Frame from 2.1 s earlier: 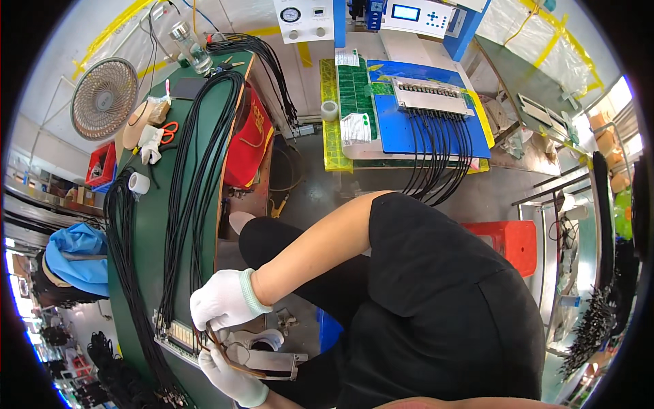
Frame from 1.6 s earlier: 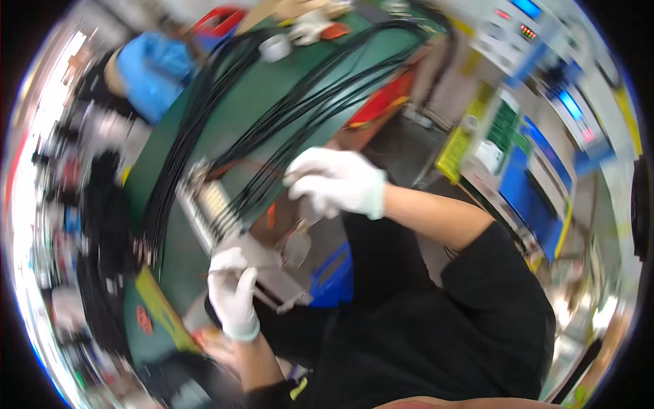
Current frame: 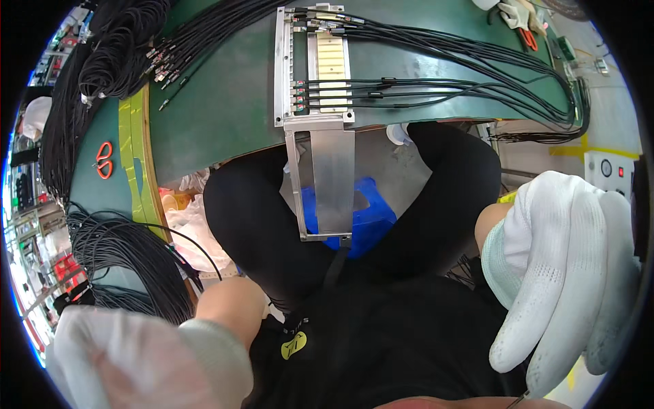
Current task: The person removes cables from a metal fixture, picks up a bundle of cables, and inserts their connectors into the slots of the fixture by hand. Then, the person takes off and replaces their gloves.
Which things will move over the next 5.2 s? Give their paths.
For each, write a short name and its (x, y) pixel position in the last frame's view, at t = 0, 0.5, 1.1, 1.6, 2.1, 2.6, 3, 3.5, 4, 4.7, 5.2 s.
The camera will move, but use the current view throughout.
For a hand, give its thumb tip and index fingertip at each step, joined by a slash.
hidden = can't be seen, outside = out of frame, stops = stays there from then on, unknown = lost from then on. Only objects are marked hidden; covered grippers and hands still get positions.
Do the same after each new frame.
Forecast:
brown-framed eyeglasses: (517, 401) (465, 112) (435, 56) (424, 42) (445, 54) (337, 71) (526, 21) (514, 12) hidden hidden hidden
black cable with connector: hidden hidden hidden hidden hidden hidden hidden hidden (357, 39) (331, 71) (348, 67)
right hand: (573, 321)/(584, 334) (508, 138)/(517, 114) (473, 100)/(471, 47) (450, 92)/(455, 24) (434, 92)/(453, 5) (392, 58)/(370, 43) (543, 40)/(537, 32) (529, 23)/(527, 20) (360, 45)/(365, 37) (331, 85)/(331, 73) (356, 72)/(356, 66)

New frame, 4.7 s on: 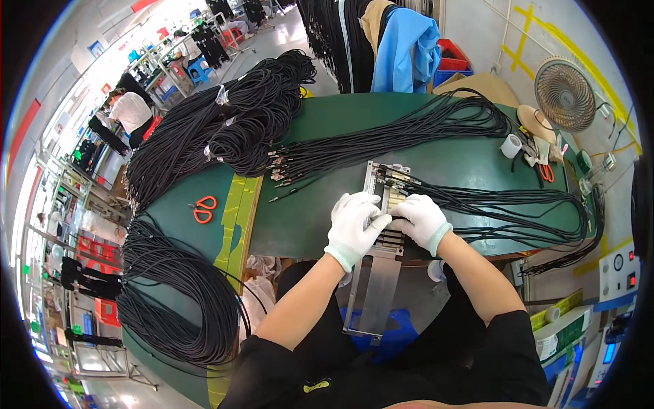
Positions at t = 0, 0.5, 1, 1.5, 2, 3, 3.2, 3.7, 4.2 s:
black cable with connector: hidden hidden hidden hidden hidden (419, 194) (413, 199) (391, 213) (399, 207)
left hand: (382, 218)/(376, 217) (358, 207)/(353, 208) (360, 206)/(359, 202) (360, 206)/(362, 204) (366, 210)/(369, 205) (365, 197)/(359, 196) (366, 196)/(362, 194) (382, 212)/(377, 212) (355, 198)/(355, 200)
right hand: (390, 225)/(392, 217) (408, 218)/(409, 214) (414, 217)/(415, 214) (413, 215)/(410, 211) (413, 215)/(409, 214) (425, 195)/(428, 193) (420, 197)/(423, 195) (393, 220)/(399, 212) (408, 212)/(406, 206)

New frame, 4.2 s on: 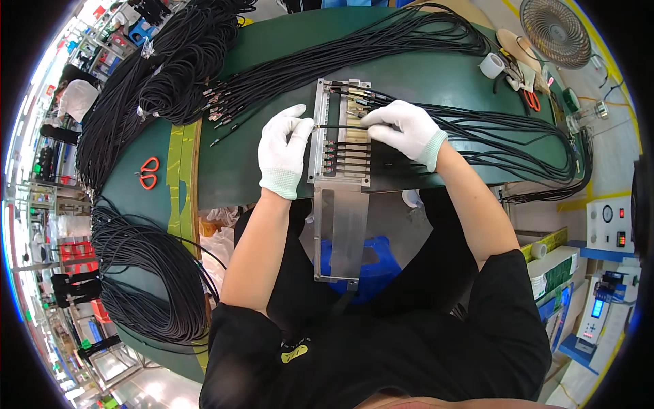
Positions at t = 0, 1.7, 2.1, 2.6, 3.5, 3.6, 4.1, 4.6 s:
black cable with connector: hidden (350, 132) (371, 127) (371, 126) hidden hidden hidden hidden
black cable with connector: hidden hidden hidden hidden (372, 103) (369, 121) (364, 121) (367, 135)
left hand: (306, 122)/(307, 125) (338, 132)/(333, 129) (312, 123)/(312, 119) (314, 123)/(317, 117) (346, 129)/(338, 120) (347, 130)/(339, 124) (324, 120)/(317, 129) (319, 124)/(318, 118)
right hand: (374, 133)/(370, 126) (358, 137)/(359, 126) (382, 128)/(387, 127) (383, 128)/(389, 127) (383, 111)/(387, 109) (375, 124)/(377, 118) (372, 126)/(375, 121) (383, 116)/(387, 114)

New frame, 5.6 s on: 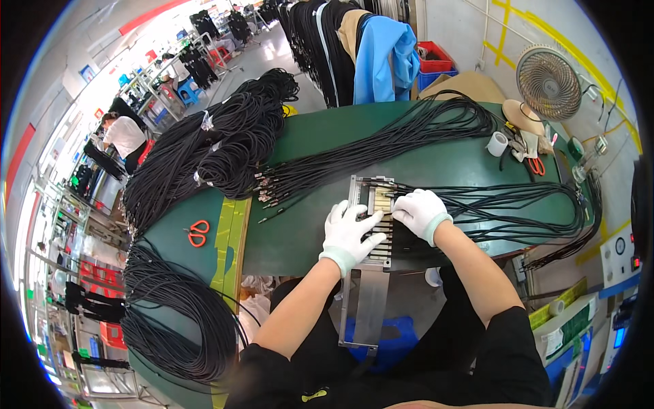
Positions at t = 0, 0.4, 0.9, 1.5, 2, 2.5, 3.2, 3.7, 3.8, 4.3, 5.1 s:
black cable with connector: (394, 208) (401, 195) (385, 210) (379, 221) (380, 220) (394, 205) (393, 206) (392, 208) (392, 208) (397, 211) hidden
left hand: (379, 236)/(378, 215) (377, 232)/(378, 217) (361, 215)/(356, 215) (369, 222)/(363, 222) (367, 221)/(366, 220) (341, 205)/(339, 204) (343, 210)/(345, 205) (345, 210)/(347, 207) (347, 211)/(349, 207) (380, 226)/(380, 213) (360, 202)/(355, 202)
right hand: (393, 213)/(398, 211) (403, 204)/(408, 197) (392, 210)/(395, 206) (380, 227)/(384, 216) (383, 225)/(387, 216) (401, 204)/(403, 204) (402, 206)/(404, 203) (401, 208)/(402, 205) (401, 208)/(402, 206) (407, 189)/(411, 186) (404, 197)/(405, 191)

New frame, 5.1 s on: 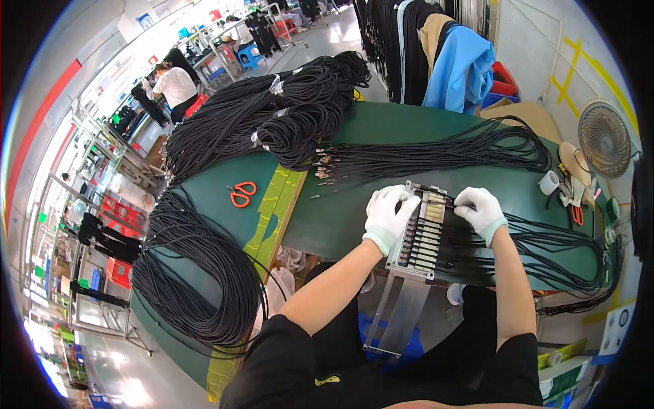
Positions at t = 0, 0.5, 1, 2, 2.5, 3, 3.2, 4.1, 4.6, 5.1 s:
black cable with connector: (452, 206) (428, 218) (440, 212) (443, 212) (442, 214) hidden hidden hidden hidden hidden
left hand: (418, 205)/(411, 203) (421, 211)/(415, 211) (401, 198)/(396, 201) (399, 203)/(400, 199) (425, 227)/(427, 208) (429, 232)/(432, 217) (427, 222)/(425, 213) (409, 202)/(403, 203) (402, 201)/(402, 198) (401, 203)/(403, 200)
right hand: (458, 211)/(460, 205) (427, 225)/(432, 216) (448, 218)/(448, 212) (452, 213)/(454, 212) (447, 212)/(450, 212) (453, 208)/(455, 205) (448, 203)/(450, 200) (449, 210)/(451, 208) stops

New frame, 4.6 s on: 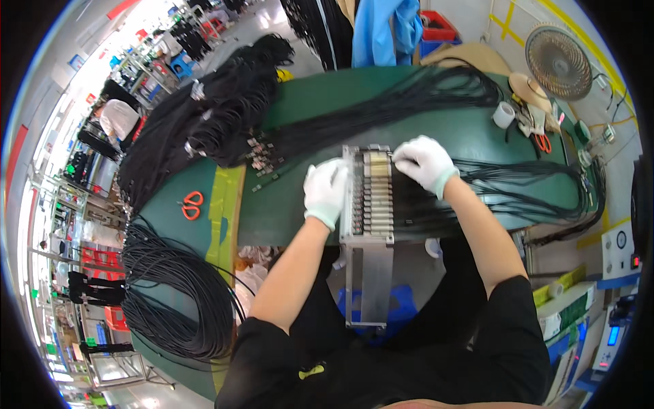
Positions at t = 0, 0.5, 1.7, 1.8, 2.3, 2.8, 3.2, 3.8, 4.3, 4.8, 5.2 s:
black cable with connector: hidden hidden (385, 153) (376, 160) (378, 176) (387, 165) (390, 159) (389, 160) hidden hidden hidden
black cable with connector: hidden hidden hidden hidden hidden hidden hidden hidden (397, 145) (371, 172) (389, 159)
left hand: (344, 170)/(344, 166) (343, 172)/(346, 168) (373, 178)/(369, 166) (367, 171)/(363, 165) (371, 178)/(367, 177) (351, 168)/(349, 168) (340, 164)/(338, 161) (369, 178)/(366, 159) (363, 173)/(358, 165) (365, 173)/(361, 172) (343, 163)/(338, 164)
right hand: (398, 163)/(400, 161) (397, 166)/(397, 164) (391, 157)/(394, 155) (382, 164)/(386, 160) (379, 181)/(381, 173) (391, 166)/(392, 160) (397, 160)/(399, 160) (395, 159)/(397, 158) (400, 147)/(403, 144) (371, 180)/(373, 167) (396, 159)/(395, 155)

